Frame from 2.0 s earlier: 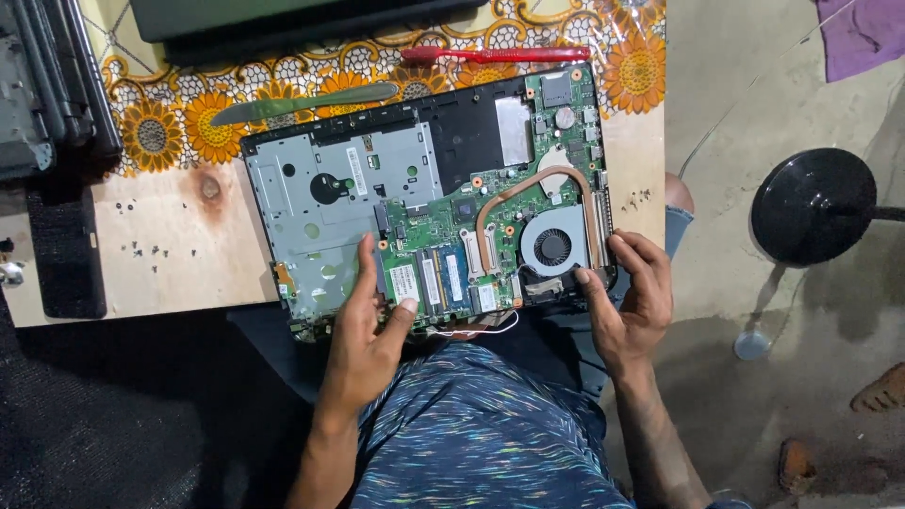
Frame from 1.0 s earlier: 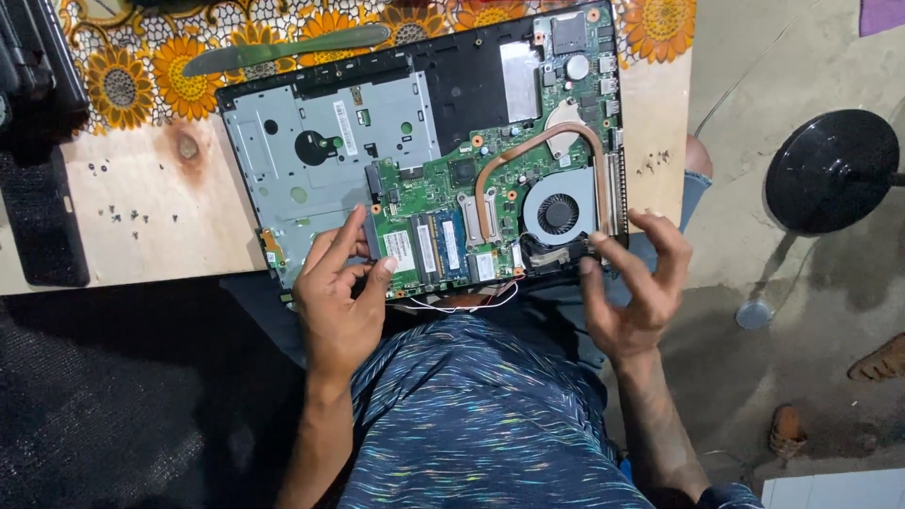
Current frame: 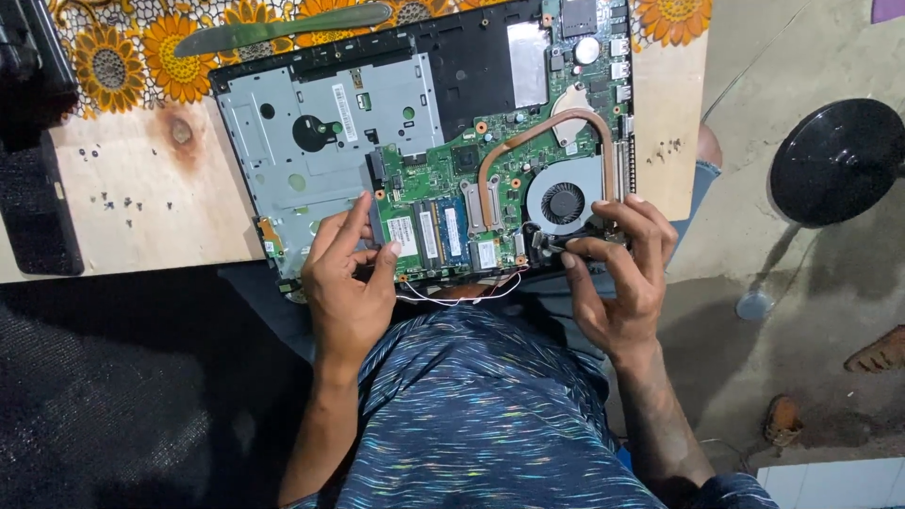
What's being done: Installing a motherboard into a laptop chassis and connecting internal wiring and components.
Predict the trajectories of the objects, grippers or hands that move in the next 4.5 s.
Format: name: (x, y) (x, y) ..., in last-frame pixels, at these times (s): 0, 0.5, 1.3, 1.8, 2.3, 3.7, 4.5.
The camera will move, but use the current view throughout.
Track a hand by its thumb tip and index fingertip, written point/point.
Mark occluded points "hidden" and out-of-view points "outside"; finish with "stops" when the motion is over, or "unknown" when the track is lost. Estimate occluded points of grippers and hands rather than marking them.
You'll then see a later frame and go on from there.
left hand: (391, 243)/(363, 192) (393, 247)/(363, 203) (385, 253)/(359, 225) (382, 258)/(371, 234) (380, 253)/(371, 226) (384, 238)/(372, 212) (398, 236)/(369, 197)
right hand: (566, 254)/(572, 249) (566, 246)/(569, 239) (533, 271)/(538, 263) (525, 269)/(533, 264) (522, 269)/(526, 266) (564, 244)/(570, 251) (553, 250)/(539, 248)

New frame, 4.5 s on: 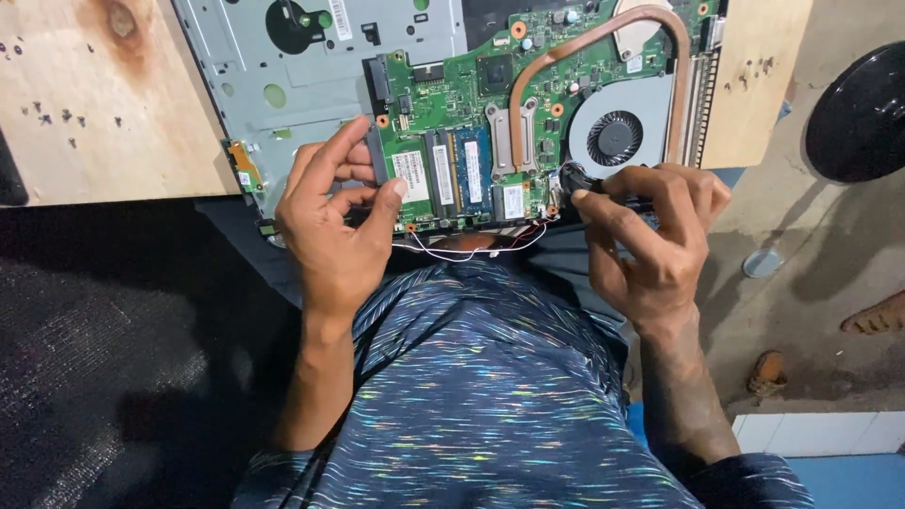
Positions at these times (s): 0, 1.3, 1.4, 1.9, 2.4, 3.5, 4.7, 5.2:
green motherboard with fan and copper heat pipe: (537, 113) (537, 115) (537, 115) (537, 115) (537, 115) (537, 115) (509, 117) (533, 111)
thin white wire: (478, 252) (478, 252) (464, 251) (423, 244) (424, 247) (468, 259) stops
left hand: (402, 175)/(365, 122) (376, 252)/(353, 176) (373, 248)/(355, 177) (350, 238)/(346, 229) (353, 250)/(340, 247) (379, 229)/(371, 207) (372, 236)/(365, 214) (370, 240)/(363, 222)
right hand: (595, 201)/(578, 197) (517, 235)/(532, 230) (454, 257)/(478, 246) (408, 260)/(417, 258) (409, 264)/(414, 271) (570, 199)/(581, 181) (392, 155)/(370, 52) (417, 145)/(391, 63)

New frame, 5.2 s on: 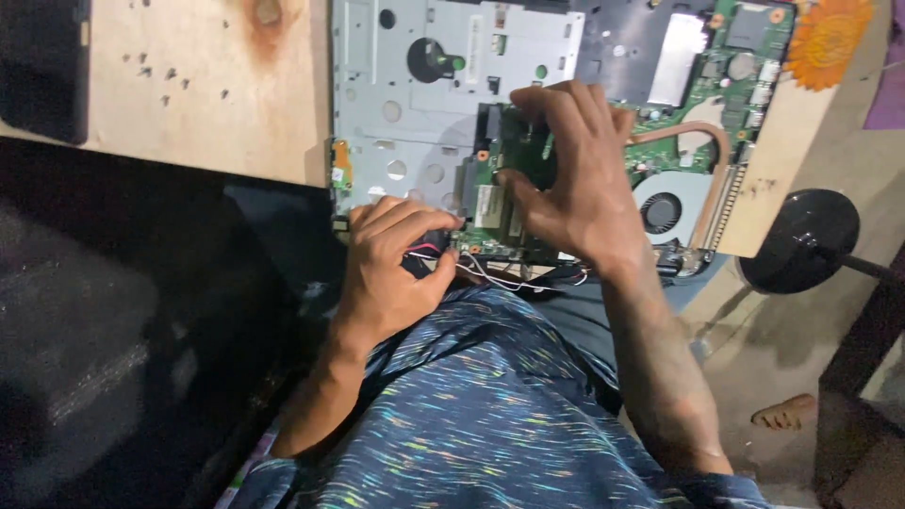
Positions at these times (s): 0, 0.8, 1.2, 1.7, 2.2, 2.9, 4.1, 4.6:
green motherboard with fan and copper heat pipe: (617, 173) (617, 172) (611, 174) (612, 175) (620, 176) (622, 167) (635, 171) (634, 170)
left hand: (452, 249)/(457, 231) (453, 256)/(465, 224) (436, 259)/(442, 249) (453, 263)/(465, 234) (461, 262)/(464, 239) (468, 245)/(461, 206) (492, 178)/(500, 137) (494, 187)/(495, 142)
right hand: (513, 177)/(518, 108) (503, 172)/(518, 123) (505, 171)/(518, 122) (508, 167)/(517, 122) (508, 177)/(517, 123) (654, 199)/(693, 173) (740, 226)/(746, 210) (739, 226)/(745, 210)

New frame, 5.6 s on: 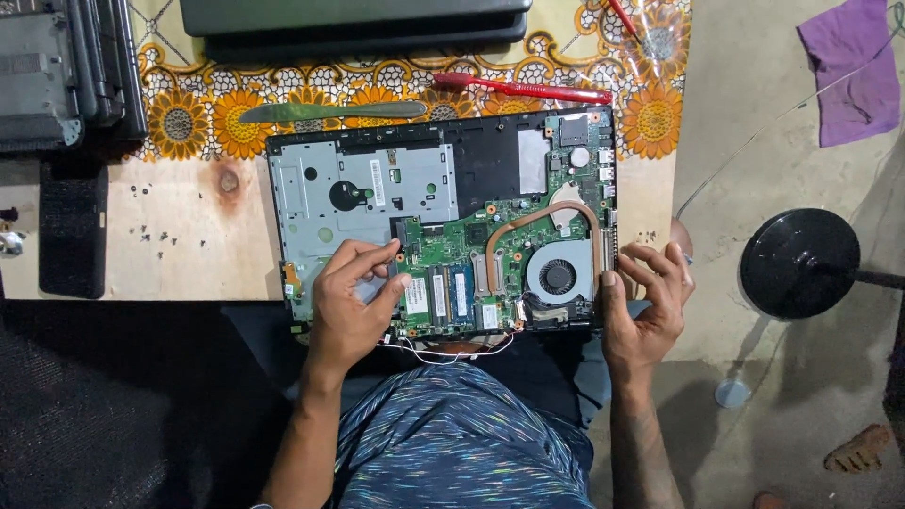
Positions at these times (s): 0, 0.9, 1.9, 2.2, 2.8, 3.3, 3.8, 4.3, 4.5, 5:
left hand: (407, 277)/(398, 242) (408, 262)/(397, 238) (412, 257)/(397, 238) (410, 275)/(391, 246) (408, 288)/(390, 249) (401, 293)/(389, 252) (398, 296)/(390, 264) (407, 326)/(395, 290) (399, 319)/(394, 288) (396, 309)/(392, 288)
right hand: (607, 272)/(617, 258) (609, 292)/(623, 260) (593, 300)/(623, 254) stops

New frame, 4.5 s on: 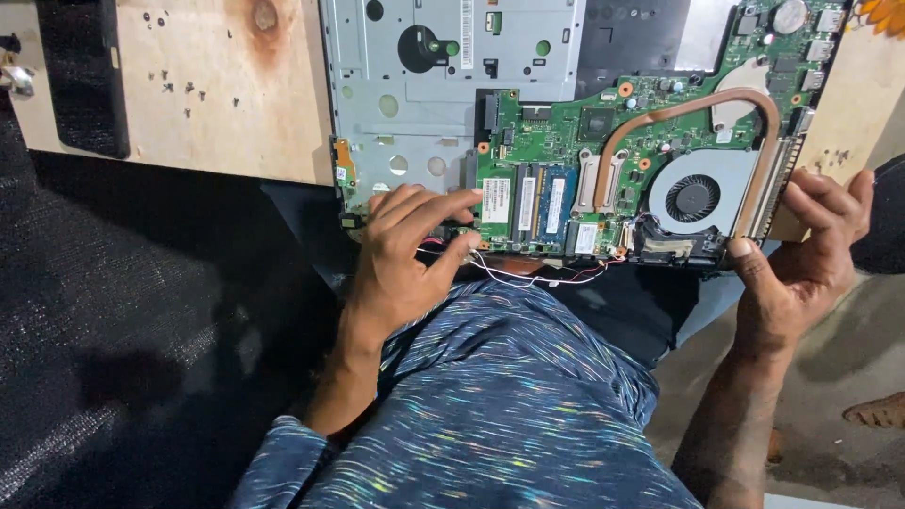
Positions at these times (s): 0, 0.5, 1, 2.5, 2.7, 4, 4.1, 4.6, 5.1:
left hand: (477, 235)/(478, 196) (475, 222)/(475, 195) (476, 220)/(484, 201) (494, 213)/(482, 146) (499, 188)/(479, 109) (497, 148)/(490, 97) (498, 134)/(493, 96) (501, 132)/(499, 95) (507, 129)/(504, 97)
right hand: (733, 244)/(787, 197) (731, 246)/(785, 197) (731, 242)/(788, 198) (732, 245)/(787, 202) (730, 245)/(787, 201) (746, 229)/(789, 201) (748, 231)/(795, 202) (749, 224)/(795, 194) (755, 228)/(784, 207)

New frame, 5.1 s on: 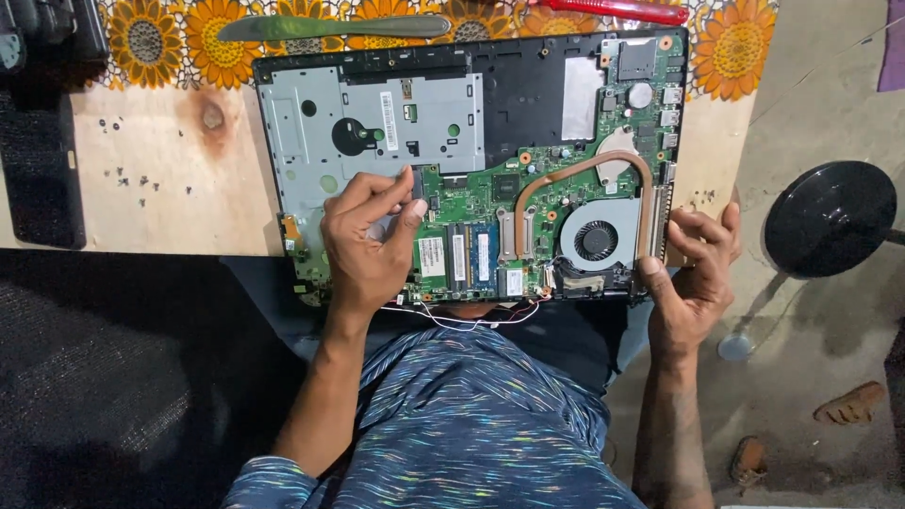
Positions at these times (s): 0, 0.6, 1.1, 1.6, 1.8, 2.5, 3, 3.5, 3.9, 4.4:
left hand: (424, 197)/(418, 171) (419, 204)/(415, 178) (428, 210)/(407, 168) (417, 282)/(413, 202) (419, 283)/(413, 202) (410, 277)/(419, 215) (410, 282)/(417, 220) (421, 271)/(414, 204) (502, 264)/(501, 220) (510, 270)/(528, 220)

